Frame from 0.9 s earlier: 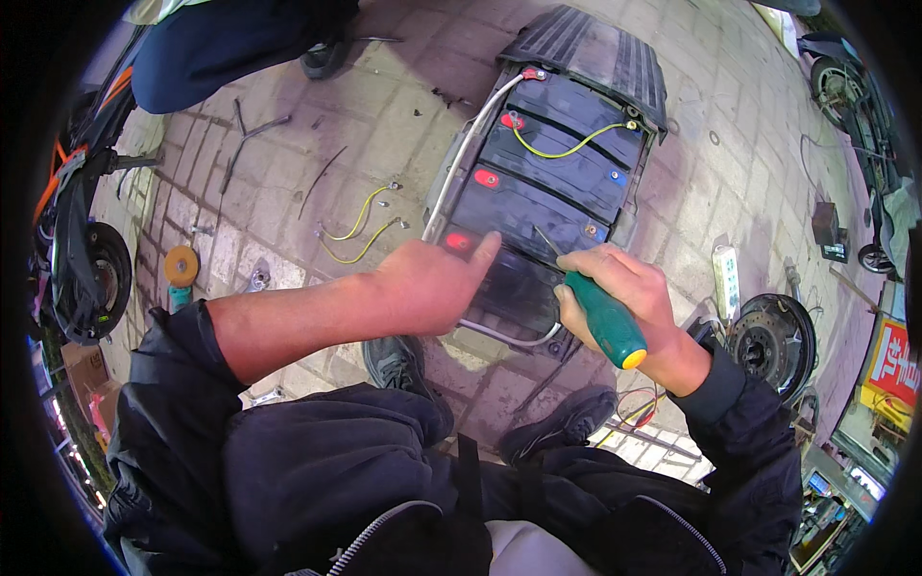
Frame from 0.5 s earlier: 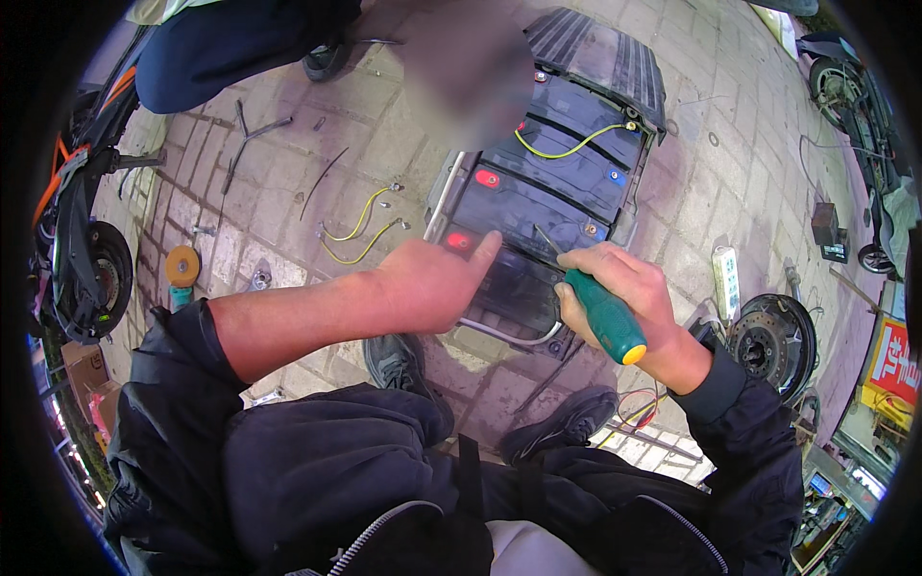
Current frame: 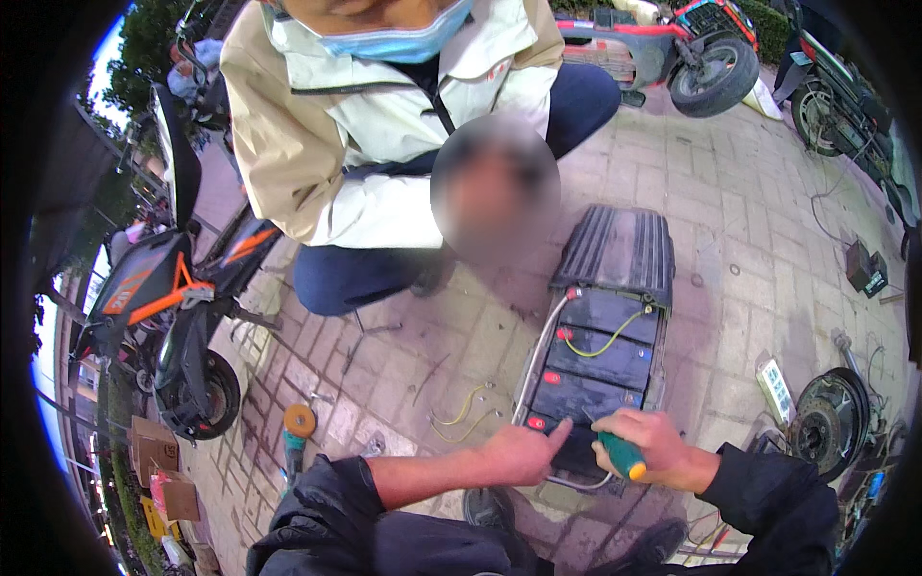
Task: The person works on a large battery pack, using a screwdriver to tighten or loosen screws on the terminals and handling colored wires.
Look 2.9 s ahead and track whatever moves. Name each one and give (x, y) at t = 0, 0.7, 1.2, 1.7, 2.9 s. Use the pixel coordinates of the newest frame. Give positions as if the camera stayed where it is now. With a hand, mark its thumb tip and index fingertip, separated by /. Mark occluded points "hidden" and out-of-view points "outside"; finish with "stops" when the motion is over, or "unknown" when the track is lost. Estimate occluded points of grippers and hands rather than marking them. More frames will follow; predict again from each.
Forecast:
green-handled screwdriver with yellow cap: (619, 452) (635, 508) (650, 488) (639, 433) (709, 273)
left hand: (541, 464)/(567, 423) (506, 444)/(503, 436) (502, 418)/(497, 401) (545, 503)/(549, 471) (509, 442)/(497, 439)
right hand: (598, 451)/(599, 431) (647, 509)/(641, 493) (645, 496)/(626, 479) (615, 492)/(591, 462) (694, 276)/(709, 252)

